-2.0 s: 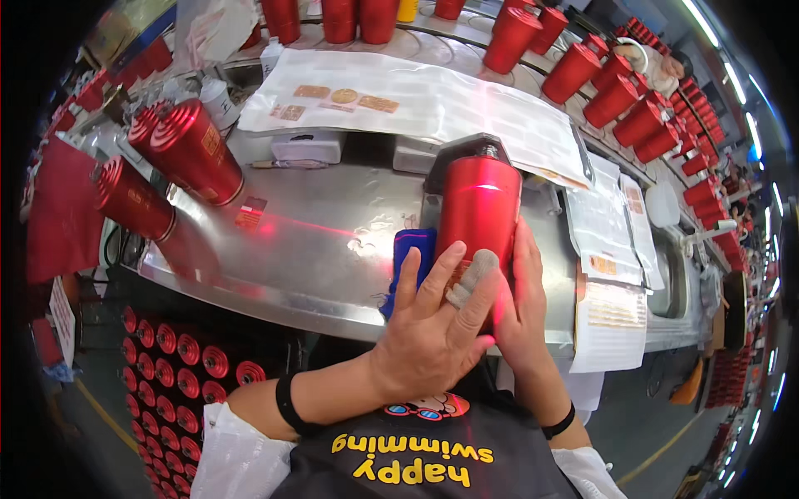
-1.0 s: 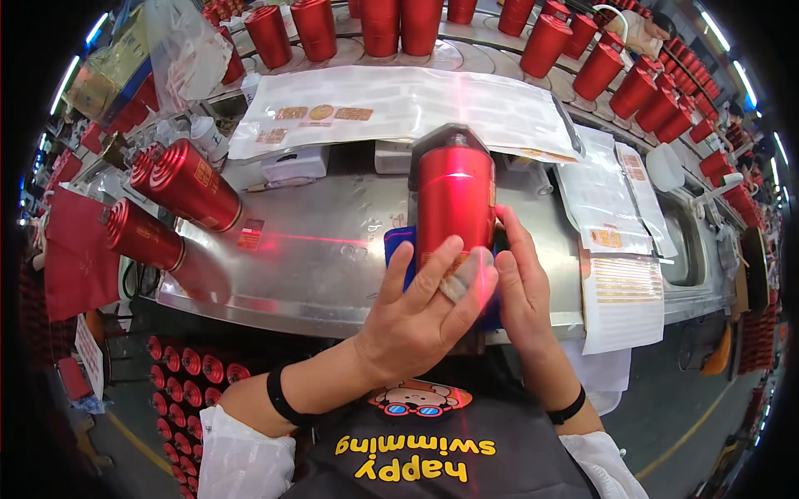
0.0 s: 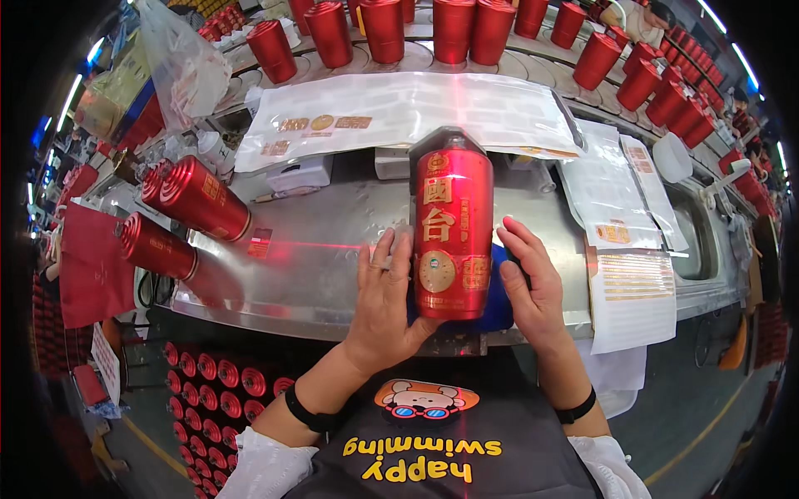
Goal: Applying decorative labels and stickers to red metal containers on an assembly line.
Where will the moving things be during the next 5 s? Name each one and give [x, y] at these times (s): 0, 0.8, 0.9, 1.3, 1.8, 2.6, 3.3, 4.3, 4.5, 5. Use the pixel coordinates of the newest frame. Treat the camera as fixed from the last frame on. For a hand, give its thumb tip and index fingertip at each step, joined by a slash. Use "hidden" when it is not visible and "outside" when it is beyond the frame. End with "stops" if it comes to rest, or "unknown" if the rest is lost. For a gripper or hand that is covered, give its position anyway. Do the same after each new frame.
dark green plastic scraper: [513, 255] [519, 275] [516, 277] [511, 278] [520, 270] [521, 271] [513, 275] [523, 271] stops
rectangular gold label: [476, 272] [476, 272] [476, 272] [462, 274] [454, 272] [476, 274] [469, 274] [483, 273] [484, 273] [473, 273]
left hand: [449, 316]/[404, 238] [442, 322]/[402, 237] [440, 324]/[404, 237] [445, 260]/[468, 235] [416, 251]/[423, 218] [447, 264]/[412, 206] [429, 255]/[414, 210] [453, 260]/[414, 206] [458, 260]/[410, 205] [429, 253]/[414, 209]
right hand: [503, 264]/[500, 231] [530, 258]/[520, 231] [525, 258]/[514, 234] [520, 263]/[504, 239] [484, 277]/[494, 270] [490, 267]/[496, 271] [475, 273]/[479, 271] [491, 269]/[496, 271] unknown

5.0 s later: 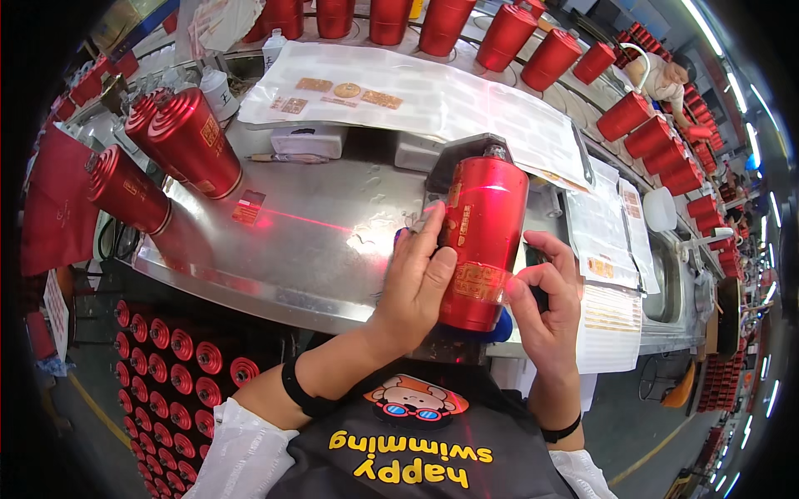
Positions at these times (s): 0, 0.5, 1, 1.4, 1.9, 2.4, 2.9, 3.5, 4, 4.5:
left hand: [453, 257]/[438, 207] [436, 249]/[431, 207] [460, 260]/[440, 206] [472, 263]/[440, 205] [480, 272]/[442, 206] [461, 259]/[442, 206] [451, 254]/[440, 207] [463, 261]/[443, 207] [449, 255]/[438, 210] [450, 255]/[438, 210]
right hand: [509, 285]/[513, 288] [490, 284]/[496, 284] [508, 288]/[513, 288] [511, 288]/[517, 287] [512, 289]/[516, 289] [514, 287]/[516, 290] [514, 286]/[518, 293] [514, 283]/[518, 289] [510, 282]/[516, 286] [506, 282]/[513, 290]

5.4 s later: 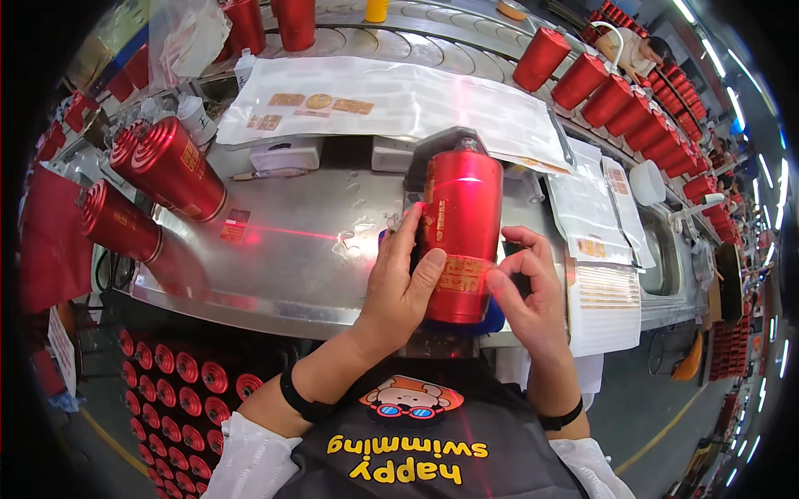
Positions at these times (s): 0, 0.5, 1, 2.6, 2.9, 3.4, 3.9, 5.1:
red metal bottle with gold lettering: [461, 235] [456, 234] [453, 230] [441, 233] [464, 231] [459, 236] stops
dark green plastic scraper: [521, 281] [499, 280] [493, 280] [483, 290] [509, 293] [510, 286] [505, 297] [502, 291]
rectangular gold label: [462, 273] [481, 273] stops
left hand: [440, 254]/[418, 211] [436, 255]/[414, 209] [437, 308]/[472, 270] [434, 319]/[416, 238] [430, 275]/[423, 212] [440, 265]/[431, 203] [444, 267]/[433, 202] [454, 261]/[438, 192]
right hand: [493, 276]/[499, 275] [501, 269]/[503, 245] [501, 268]/[499, 250] [484, 290]/[482, 261] [510, 290]/[509, 264] [513, 277]/[512, 254] [509, 290]/[505, 268] [504, 279]/[501, 261]

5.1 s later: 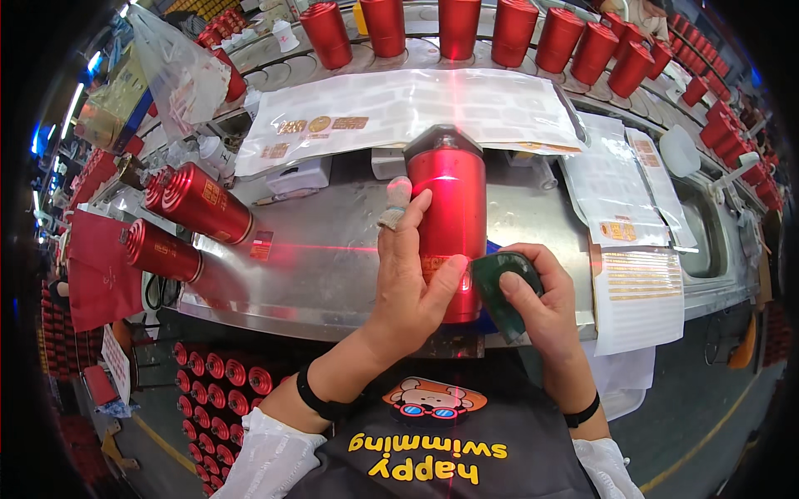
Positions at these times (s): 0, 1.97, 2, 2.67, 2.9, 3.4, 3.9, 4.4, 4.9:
dark green plastic scraper: [503, 288] [487, 288] [474, 286] [522, 283] [495, 298] [471, 263] [503, 227] [508, 281] [512, 274]
left hand: [449, 261]/[422, 194] [438, 312]/[418, 259] [439, 311]/[418, 259] [434, 308]/[462, 300] [431, 310]/[436, 282] [442, 306]/[396, 237] [458, 317]/[409, 227] [447, 317]/[445, 279] [439, 326]/[452, 306]
right hand: [502, 276]/[502, 256] [497, 313]/[481, 295] [500, 308]/[488, 286] [512, 297]/[519, 275] [490, 301]/[491, 284] [477, 269]/[479, 247] [499, 227]/[507, 205] [506, 275]/[509, 265] [505, 276]/[513, 256]

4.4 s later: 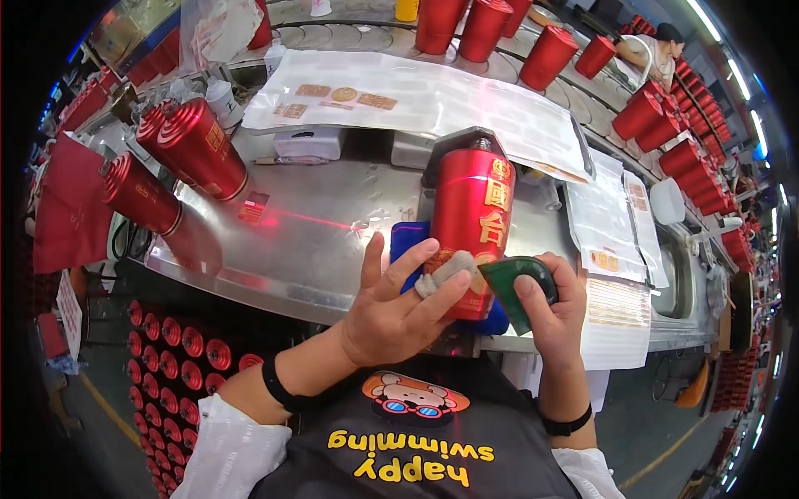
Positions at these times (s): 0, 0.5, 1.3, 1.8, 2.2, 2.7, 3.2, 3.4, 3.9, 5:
dark green plastic scraper: [516, 287] [524, 280] [489, 260] [445, 329] [459, 314] [482, 281] [485, 288] [470, 284] [486, 334] [491, 304]
left hand: [450, 313]/[466, 274] [436, 321]/[461, 302] [461, 311]/[432, 214] [458, 308]/[429, 217] [447, 306]/[419, 221] [440, 317]/[408, 221] unknown
right hand: [515, 281]/[518, 272] [516, 281]/[528, 264] [493, 267]/[498, 246] [464, 343]/[447, 327] [463, 332]/[463, 305] [482, 281]/[490, 265] [489, 285]/[492, 275] [475, 289]/[481, 276] [494, 351]/[496, 330] [492, 298]/[497, 292]

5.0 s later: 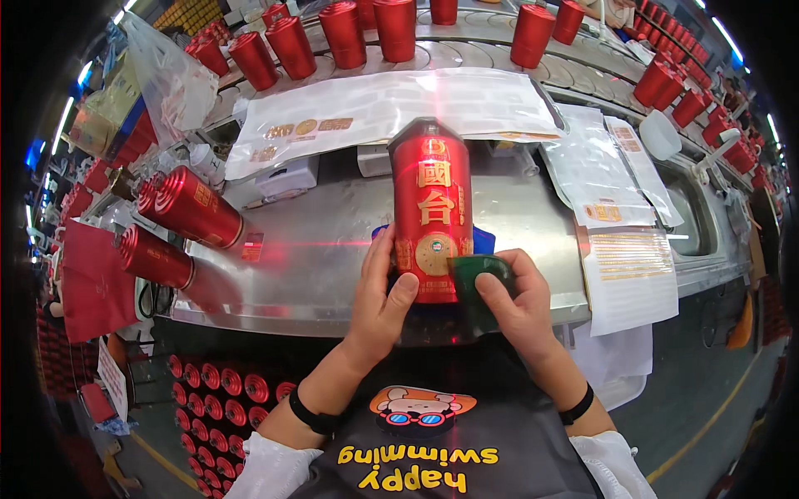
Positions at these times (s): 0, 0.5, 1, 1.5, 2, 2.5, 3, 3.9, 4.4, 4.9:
red metal bottle with gold lettering: [433, 218] [435, 215] [435, 215] [433, 216] [433, 218] [414, 217] [422, 209] [435, 218] [431, 215] [431, 222]
dark green plastic scraper: [481, 286] [491, 288] [489, 291] [521, 292] [531, 288] hidden hidden hidden hidden hidden
thin gold sticker strip: hidden hidden hidden hidden hidden hidden hidden [623, 277] [560, 260] [460, 308]
left hand: [414, 275]/[396, 229] [446, 350]/[421, 268] [442, 239]/[459, 190] [436, 171]/[445, 141] [432, 209]/[403, 136] [368, 175]/[361, 137] [373, 239]/[363, 194] [437, 312]/[391, 243] [436, 291]/[390, 228] [440, 309]/[430, 303]
right hand: [479, 279]/[485, 272] [489, 278]/[493, 275] [489, 282]/[491, 276] [525, 281]/[522, 258] [535, 278]/[531, 249] [603, 276]/[593, 254] [641, 278]/[636, 266] [630, 283]/[632, 282] [587, 282]/[590, 282] [485, 315]/[494, 305]

